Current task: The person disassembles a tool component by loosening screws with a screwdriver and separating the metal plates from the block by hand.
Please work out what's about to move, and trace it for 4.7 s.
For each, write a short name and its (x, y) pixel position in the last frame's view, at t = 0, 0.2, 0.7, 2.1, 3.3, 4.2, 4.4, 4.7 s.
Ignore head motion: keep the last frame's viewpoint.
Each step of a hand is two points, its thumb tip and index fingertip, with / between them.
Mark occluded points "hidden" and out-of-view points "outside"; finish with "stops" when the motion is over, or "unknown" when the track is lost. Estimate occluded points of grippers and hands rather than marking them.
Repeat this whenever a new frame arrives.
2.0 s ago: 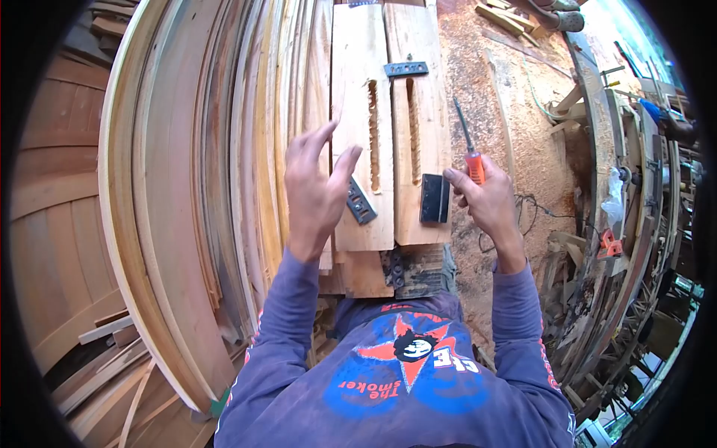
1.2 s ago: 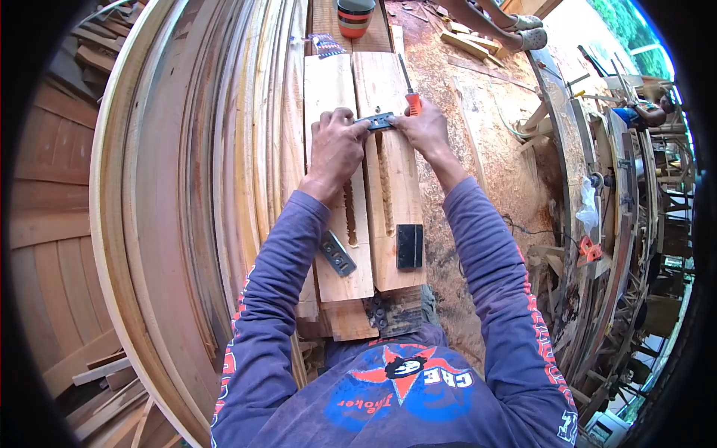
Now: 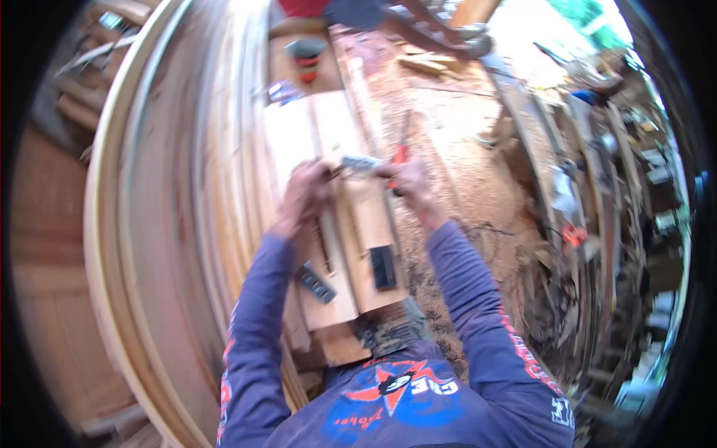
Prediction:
orange-handled screwdriver: (401, 151) (423, 172) (455, 243) (398, 252) (453, 289) (448, 307) (440, 308) (439, 311)
slotted metal plate: (361, 164) (383, 178) (408, 250) (333, 318) (391, 331) (409, 332) stops
black rectangular block: (383, 268) (383, 268) (383, 268) (382, 261) (405, 291) (411, 304) stops
left hand: (326, 178)/(329, 174) (341, 199)/(342, 198) (371, 239)/(352, 218) (317, 304)/(294, 284) (370, 312)/(344, 286) (396, 307)/(387, 293) (393, 308)/(388, 297) (398, 309)/(394, 297)
right hand: (375, 168)/(384, 169) (392, 184)/(402, 183) (415, 250)/(424, 249) (377, 278)/(396, 264) (422, 300)/(436, 300) (419, 315)/(433, 312) (415, 317)/(427, 311) (415, 319)/(426, 312)

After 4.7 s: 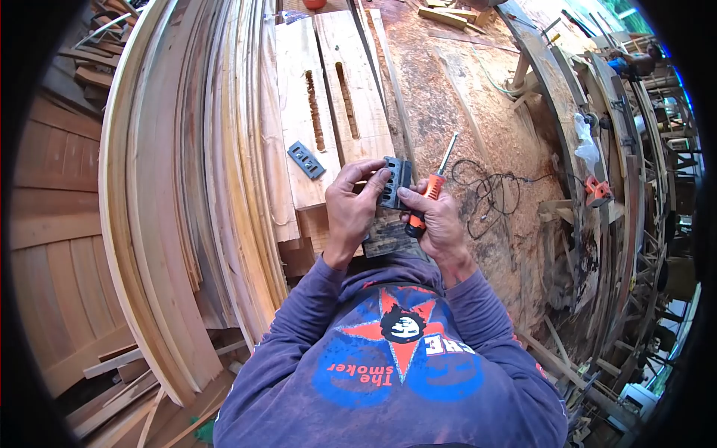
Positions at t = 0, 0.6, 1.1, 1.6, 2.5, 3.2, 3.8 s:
orange-handled screwdriver: (435, 184) (439, 189) (432, 183) (434, 176) (448, 178) (464, 184) (451, 183)
slotted metal plate: (390, 183) (389, 188) (392, 199) (384, 187) (384, 181) (391, 191) (393, 188)
black rectangular block: (401, 184) (399, 197) (396, 210) (387, 198) (387, 194) (394, 205) (395, 200)
left hand: (386, 175)/(383, 165) (378, 197)/(380, 180) (379, 203)/(379, 185) (360, 188)/(361, 171) (348, 183)/(358, 168) (351, 195)/(359, 167) (378, 187)/(375, 173)
right hand: (405, 189)/(420, 186) (420, 182)/(417, 191) (409, 189)/(409, 185) (408, 182)/(411, 173) (421, 177)/(413, 174) (431, 186)/(425, 182) (419, 187)/(415, 183)

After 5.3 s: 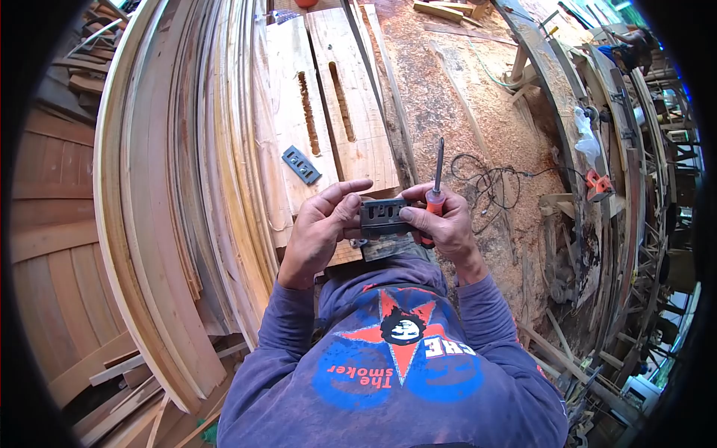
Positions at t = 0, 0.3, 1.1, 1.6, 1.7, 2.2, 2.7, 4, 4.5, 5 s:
orange-handled screwdriver: (435, 197) (441, 191) (442, 192) (452, 190) (452, 189) (457, 189) (461, 190) (449, 193) (416, 154) (358, 136)
slotted metal plate: (383, 212) (384, 207) (383, 209) (388, 210) (388, 209) (390, 212) (394, 212) (379, 212) (342, 178) (319, 160)
black rectangular block: (384, 225) (384, 222) (384, 222) (389, 225) (388, 225) (390, 227) (393, 227) (386, 226) (351, 189) (326, 170)
left hand: (362, 202)/(370, 189) (357, 204)/(368, 187) (373, 209)/(375, 189) (370, 211)/(374, 190) (369, 211)/(374, 191) (352, 195)/(375, 189) (357, 207)/(374, 184) (376, 222)/(375, 195) (337, 192)/(330, 166) (315, 166)/(304, 144)
right hand: (404, 213)/(403, 197) (407, 205)/(405, 191) (410, 203)/(405, 190) (423, 205)/(411, 193) (422, 206)/(411, 194) (426, 208)/(415, 194) (431, 208)/(420, 192) (411, 215)/(405, 195) (382, 160)/(376, 151) (337, 159)/(328, 144)

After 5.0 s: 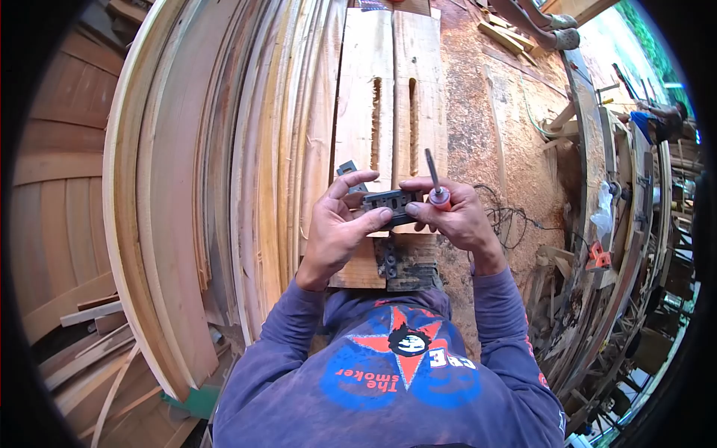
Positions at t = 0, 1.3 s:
orange-handled screwdriver: (438, 193) (415, 51)
slotted metal plate: (391, 203) (350, 166)
black rectangular block: (395, 216) (360, 176)
left hand: (389, 213)/(377, 176) (344, 176)/(337, 159)
right hand: (411, 209)/(403, 185) (415, 58)/(421, 60)

